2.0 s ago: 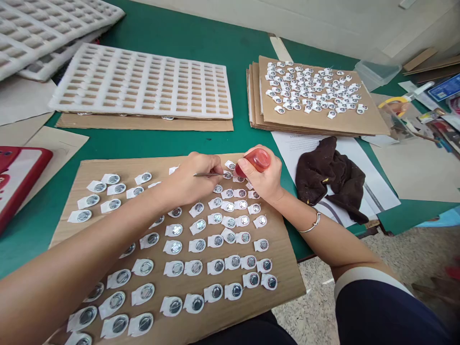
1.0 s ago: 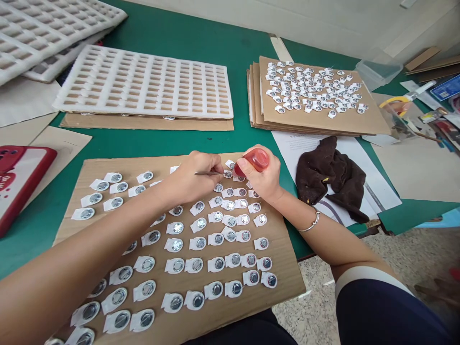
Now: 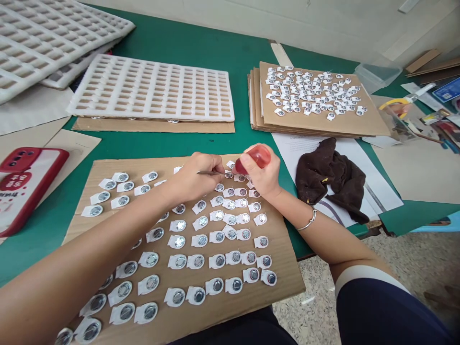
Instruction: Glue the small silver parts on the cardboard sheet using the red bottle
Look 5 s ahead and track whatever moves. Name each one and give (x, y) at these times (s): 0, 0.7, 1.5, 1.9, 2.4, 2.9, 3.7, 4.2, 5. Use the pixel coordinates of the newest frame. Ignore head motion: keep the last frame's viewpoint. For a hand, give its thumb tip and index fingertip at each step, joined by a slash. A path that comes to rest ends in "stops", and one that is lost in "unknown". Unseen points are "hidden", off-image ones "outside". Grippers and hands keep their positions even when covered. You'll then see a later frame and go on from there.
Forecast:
red squeeze glue bottle: (254, 160) (269, 151) (244, 167) (242, 168) (242, 168) (243, 168) (244, 165) (246, 165) (250, 165)
metal tweezers: (211, 173) (212, 198) hidden hidden hidden hidden hidden hidden hidden
left hand: (223, 175)/(222, 178) (223, 197)/(226, 200) (233, 217)/(234, 224) (235, 219)/(234, 226) (233, 218)/(234, 225) (234, 218)/(233, 225) (233, 219)/(233, 224) (231, 216)/(233, 224) (227, 215)/(231, 223)
right hand: (242, 156)/(248, 155) (267, 142)/(261, 142) (227, 170)/(239, 170) (224, 171)/(236, 170) (225, 171)/(235, 170) (226, 170)/(236, 170) (228, 166)/(238, 168) (228, 168)/(239, 165) (231, 170)/(243, 167)

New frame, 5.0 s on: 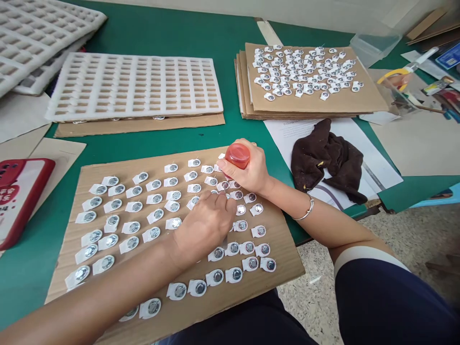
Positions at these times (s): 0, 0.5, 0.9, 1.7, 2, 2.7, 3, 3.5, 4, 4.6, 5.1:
red squeeze glue bottle: (236, 158) (256, 166) (254, 170) (250, 172) (250, 174) (250, 176) (249, 177) (249, 177) (249, 178) stops
left hand: (219, 211)/(224, 218) (213, 198)/(217, 205) (212, 196)/(218, 203) (215, 198)/(216, 205) (214, 198)/(216, 205) (212, 198)/(214, 207) (213, 197)/(215, 206) (211, 198)/(215, 206) (212, 199)/(216, 206) (211, 197)/(217, 201) (212, 197)/(216, 200)
right hand: (216, 165)/(230, 161) (239, 168)/(245, 159) (238, 172)/(245, 169) (234, 174)/(242, 169) (234, 178)/(241, 171) (233, 182)/(240, 174) (231, 182)/(239, 174) (233, 183)/(240, 175) (232, 184)/(238, 176) stops

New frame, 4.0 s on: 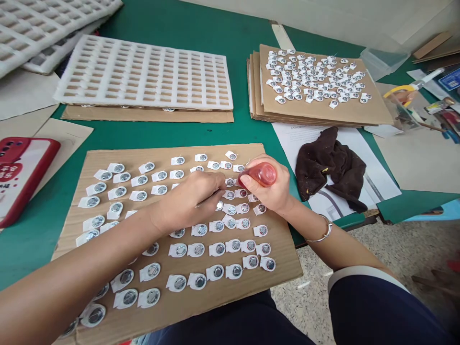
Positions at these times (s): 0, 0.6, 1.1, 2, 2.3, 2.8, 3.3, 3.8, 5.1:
red squeeze glue bottle: (259, 174) (257, 176) (257, 177) (282, 154) (286, 157) (283, 158) (256, 162) (244, 173) (243, 173)
metal tweezers: (211, 196) (207, 192) (206, 192) (196, 203) (202, 211) (204, 209) (216, 239) hidden hidden
left hand: (220, 192)/(223, 199) (219, 191)/(224, 195) (220, 191)/(223, 194) (214, 200)/(222, 198) (222, 208)/(227, 209) (219, 206)/(223, 209) (215, 220)/(221, 228) (230, 224)/(229, 227) (230, 224)/(229, 228)
right hand: (242, 179)/(249, 172) (239, 181)/(246, 174) (240, 181)/(246, 172) (283, 144)/(278, 144) (283, 147)/(279, 153) (281, 150)/(277, 152) (242, 162)/(247, 158) (225, 177)/(235, 169) (225, 176)/(235, 170)

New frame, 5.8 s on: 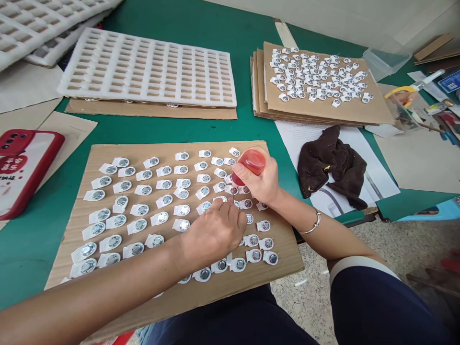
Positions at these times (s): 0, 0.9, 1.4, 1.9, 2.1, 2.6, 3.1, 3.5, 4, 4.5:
red squeeze glue bottle: (249, 166) (252, 163) (254, 163) (254, 166) (254, 165) (291, 173) (278, 193) (273, 192) stops
left hand: (233, 217)/(233, 222) (231, 218)/(233, 221) (227, 218)/(234, 218) (231, 217)/(234, 220) (228, 216)/(232, 221) (225, 199)/(229, 208) (224, 200)/(231, 206) stops
right hand: (233, 166)/(241, 163) (235, 163)/(244, 160) (237, 166)/(246, 162) (236, 170)/(246, 164) (235, 171)/(245, 164) (274, 175)/(286, 155) (266, 193)/(271, 182) (260, 193)/(266, 183) stops

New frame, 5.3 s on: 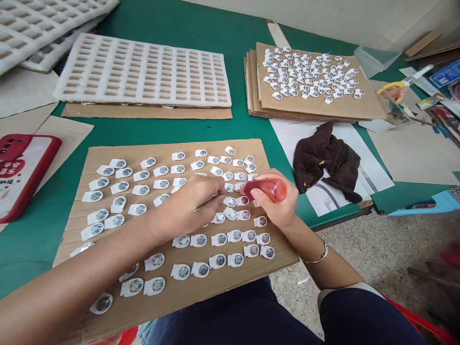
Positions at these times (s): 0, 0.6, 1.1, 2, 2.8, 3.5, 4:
red squeeze glue bottle: (265, 190) (256, 173) (261, 176) (256, 179) (303, 133) (280, 151) (271, 157)
metal tweezers: (208, 201) (207, 194) (206, 186) (205, 185) (177, 186) (205, 221) (216, 236)
left hand: (220, 197)/(224, 205) (217, 195)/(220, 200) (219, 188)/(221, 194) (220, 190)/(220, 193) (209, 186)/(206, 185) (223, 216)/(227, 215) (226, 222)/(228, 231)
right hand: (252, 192)/(257, 181) (240, 179)/(247, 176) (245, 178)/(249, 176) (239, 184)/(245, 178) (318, 117)/(298, 125) (284, 133)/(267, 145) (266, 144)/(259, 156)

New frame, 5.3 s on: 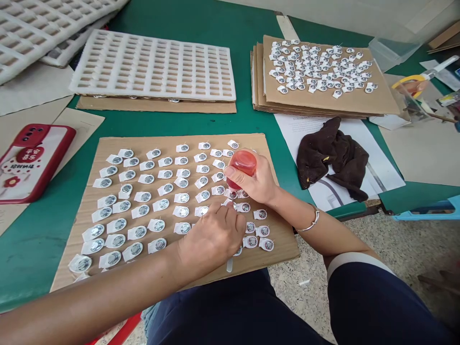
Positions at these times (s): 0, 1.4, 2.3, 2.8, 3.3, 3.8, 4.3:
red squeeze glue bottle: (241, 167) (243, 164) (246, 163) (245, 164) (244, 166) (280, 187) (274, 189)
metal tweezers: (231, 257) (229, 256) (228, 255) (218, 225) (213, 198) (211, 193) (208, 196)
left hand: (232, 222)/(233, 229) (230, 221)/(232, 229) (230, 219)/(230, 230) (224, 212)/(227, 218) (222, 198)/(223, 207) (223, 195)/(222, 201) (224, 197)/(224, 202)
right hand: (224, 172)/(230, 173) (227, 168)/(235, 169) (229, 167)/(236, 167) (229, 169)/(236, 167) (227, 177)/(234, 171) (262, 186)/(268, 180) (259, 191)/(264, 182)

